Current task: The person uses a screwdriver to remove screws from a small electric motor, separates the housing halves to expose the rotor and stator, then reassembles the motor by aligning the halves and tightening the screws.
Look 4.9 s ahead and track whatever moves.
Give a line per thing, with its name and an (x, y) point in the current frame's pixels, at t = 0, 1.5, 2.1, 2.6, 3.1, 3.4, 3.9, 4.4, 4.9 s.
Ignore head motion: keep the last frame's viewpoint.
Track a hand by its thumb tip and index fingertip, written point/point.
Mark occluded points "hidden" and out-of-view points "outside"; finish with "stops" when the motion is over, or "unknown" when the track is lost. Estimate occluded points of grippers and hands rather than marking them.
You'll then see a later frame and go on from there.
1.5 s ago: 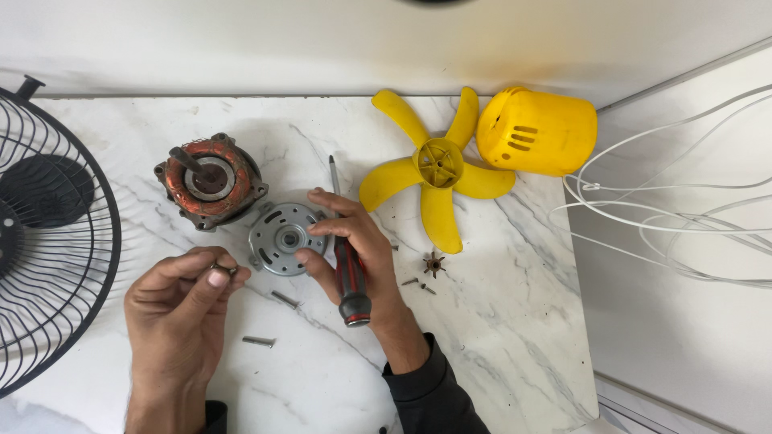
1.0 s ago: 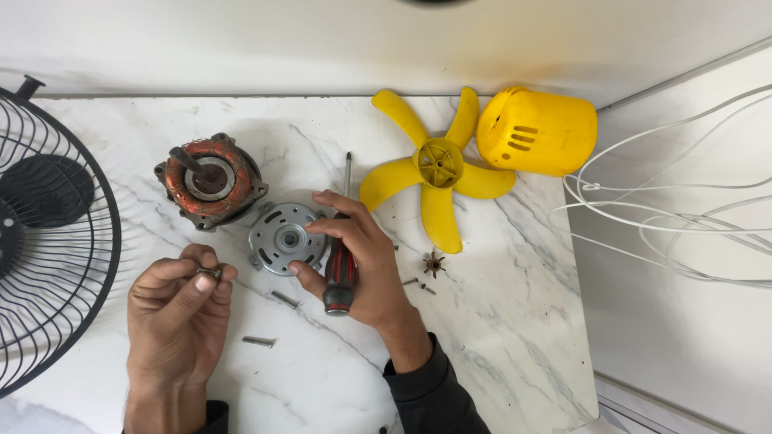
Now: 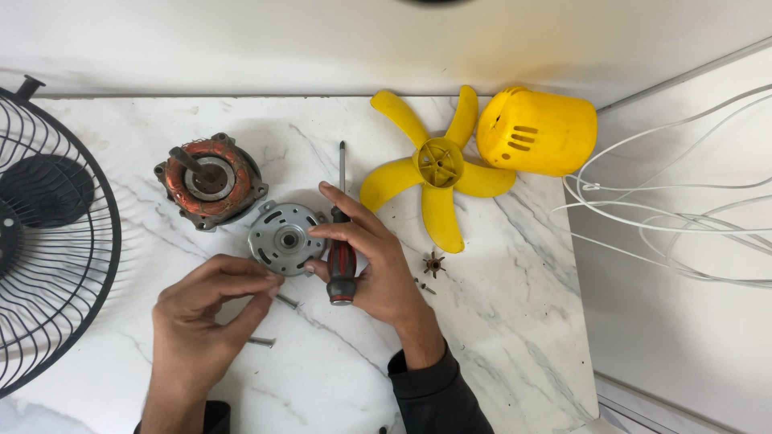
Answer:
red and black screwdriver: (341, 239) (332, 223) stops
silver slotted motor end cap: (287, 239) (268, 240) (268, 240) (268, 240) (268, 240) (268, 240) (271, 245) (277, 243) (281, 253)
rotor with steel shaft: (207, 176) (207, 176) (207, 176) (207, 176) (207, 176) (207, 176) (207, 176) (208, 167) (187, 191)
small dark screw: (276, 282) (304, 251) (346, 252) (383, 256) stops
left hand: (268, 299)/(272, 281) (298, 258)/(294, 243) (333, 267)/(336, 243) (313, 261)/(304, 251) (212, 260)/(175, 250) (210, 251)/(153, 253) (220, 230)/(130, 215) (253, 193)/(173, 144) (234, 198)/(168, 153)
right hand: (306, 273)/(308, 230) (315, 255)/(309, 240) (347, 264)/(359, 247) (394, 237)/(398, 227) (382, 236)/(388, 228) (316, 273)/(329, 247) (272, 300)/(295, 275) (271, 288)/(298, 262) (265, 291)/(293, 229)

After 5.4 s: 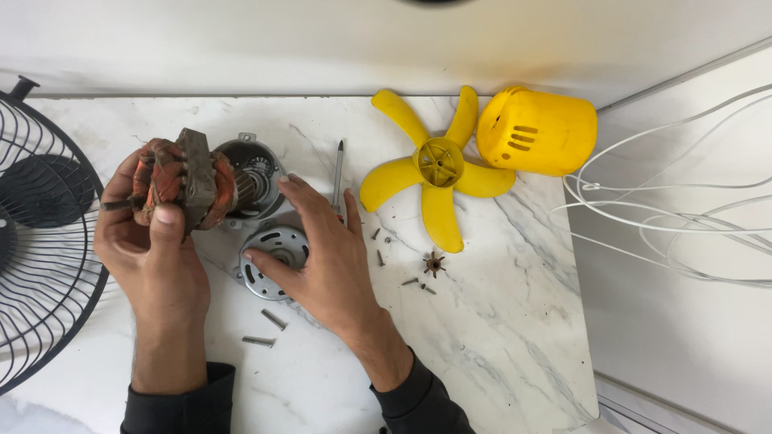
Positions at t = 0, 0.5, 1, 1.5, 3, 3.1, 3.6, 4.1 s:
silver slotted motor end cap: (274, 260) (282, 280) stops
stator with copper windings: (185, 183) (155, 198) (109, 200) (133, 186) (189, 175) stops
rotor with steel shaft: (238, 189) (242, 194) (266, 183) (274, 183) (309, 209) (306, 210) (300, 216) (294, 220)
silver cup-shaped motor housing: (250, 178) (255, 180) (272, 172) (284, 175) (290, 197) stops
left hand: (168, 201)/(145, 153) (107, 243)/(144, 184) (55, 246)/(102, 172) (87, 229)/(89, 164) (271, 233)/(242, 192) (287, 228)/(269, 194) (304, 236)/(286, 193) (297, 224)/(292, 193)
right hand: (250, 259)/(286, 184) (258, 232)/(279, 187) (293, 208)/(302, 181) (316, 196)/(332, 183) (335, 196)/(335, 183) (331, 198)/(334, 185) (329, 199)/(332, 186) (326, 202)/(335, 187)

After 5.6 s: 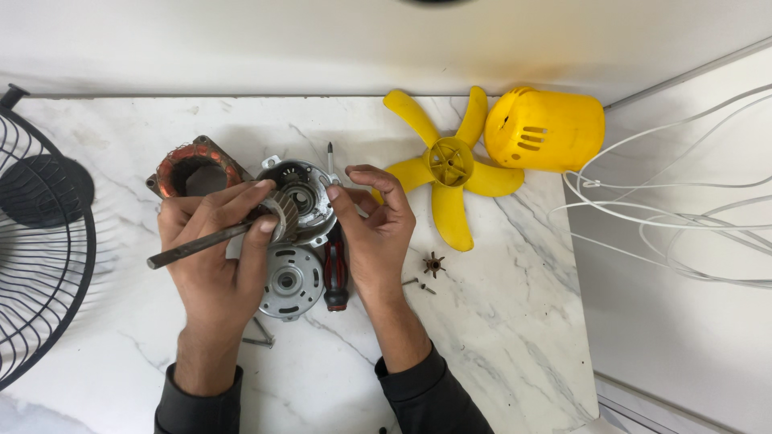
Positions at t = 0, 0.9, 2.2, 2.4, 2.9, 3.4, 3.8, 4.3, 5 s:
rotor with steel shaft: (273, 219) (284, 218) (297, 214) (299, 212) (289, 215) (284, 208) (274, 205) stops
left hand: (277, 211)/(265, 189) (299, 217)/(288, 190) (314, 234)/(293, 184) (314, 232)/(296, 186) (314, 224)/(278, 185) (309, 216)/(264, 190) (292, 209)/(235, 189) (296, 209)/(242, 231) (292, 228)/(263, 198)
right hand: (334, 194)/(351, 179) (326, 201)/(344, 182) (336, 196)/(359, 188) (339, 194)/(362, 186) (349, 192)/(352, 164) (341, 192)/(339, 167) (322, 216)/(333, 158) (320, 220)/(324, 171) (308, 227)/(320, 173)

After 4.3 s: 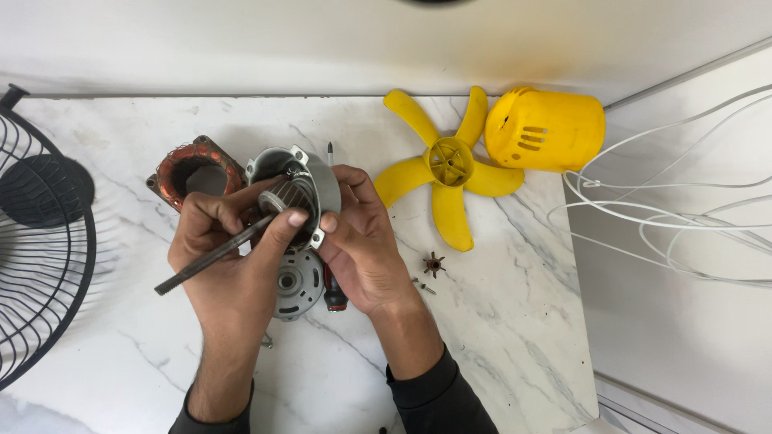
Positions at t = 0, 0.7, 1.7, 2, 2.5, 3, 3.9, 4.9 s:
rotor with steel shaft: (283, 206) (281, 204) (277, 214) (284, 209) (297, 213) (300, 209) (297, 199) (307, 202)
silver cup-shaped motor housing: (298, 194) (303, 195) (302, 203) (303, 205) (308, 209) (309, 202) (303, 195) (304, 197)
left hand: (298, 208)/(244, 230) (294, 228)/(265, 197) (306, 242)/(264, 184) (305, 238)/(266, 182) (315, 243)/(284, 185) (305, 248)/(283, 177) (311, 216)/(281, 178) (308, 222)/(290, 180)
right hand: (322, 220)/(325, 170) (310, 226)/(322, 172) (314, 238)/(313, 174) (328, 217)/(315, 173) (346, 216)/(327, 175) (356, 205)/(328, 171) (327, 207)/(320, 157) (322, 201)/(325, 161)

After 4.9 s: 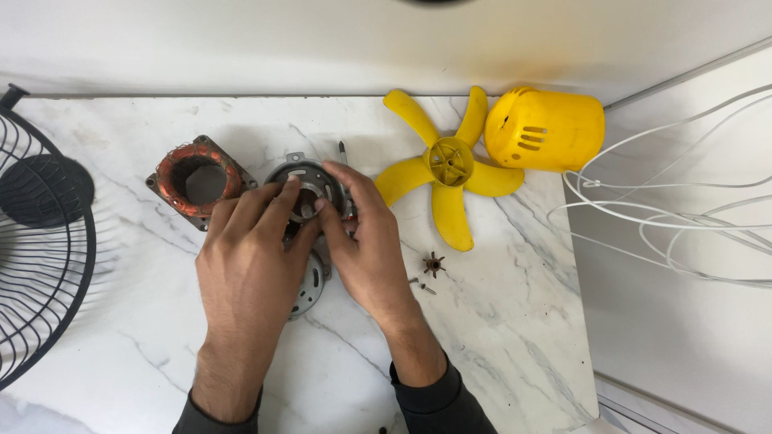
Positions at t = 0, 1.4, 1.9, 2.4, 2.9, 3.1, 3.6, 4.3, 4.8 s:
stator with copper windings: (200, 181) (200, 181) (200, 181) (164, 177) (156, 173) (161, 168) (266, 184) (284, 189) (287, 187)
rotor with steel shaft: (306, 203) (305, 190) (306, 190) (304, 192) (302, 192) (299, 193) (283, 189) (288, 192) (292, 187)
silver cup-shaped motor housing: (304, 198) (300, 194) (301, 194) (300, 194) (300, 194) (299, 194) (299, 197) (318, 203) (322, 208)
left hand: (308, 223)/(290, 180) (234, 217)/(156, 125) (243, 205)/(153, 146) (101, 181)/(168, 151) (118, 194)/(158, 156) (134, 206)/(142, 143) (300, 228)/(184, 156) (312, 234)/(240, 150) (314, 229)/(246, 151)
right hand: (322, 202)/(325, 162) (298, 217)/(315, 187) (295, 217)/(318, 189) (296, 218)/(315, 190) (294, 218)/(313, 188) (294, 220)/(311, 188) (296, 228)/(302, 190) (300, 225)/(341, 155) (308, 219)/(336, 153)

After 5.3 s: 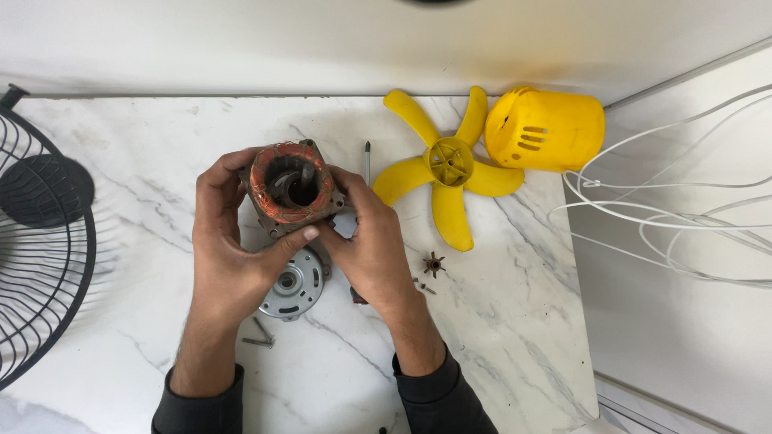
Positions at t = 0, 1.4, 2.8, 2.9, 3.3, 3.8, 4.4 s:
stator with copper windings: (291, 188) (301, 197) (309, 194) stops
rotor with steel shaft: (296, 188) (299, 196) (314, 193) stops
left hand: (320, 229)/(253, 153) (320, 241)/(273, 161) (325, 239)/(247, 144) (324, 240)/(239, 146) (321, 244)/(243, 145) (323, 257)/(271, 144) (303, 243)/(240, 145)
right hand: (310, 220)/(325, 168) (324, 247)/(329, 151) (298, 232)/(331, 173) (297, 232)/(332, 175) (302, 234)/(332, 172) stops

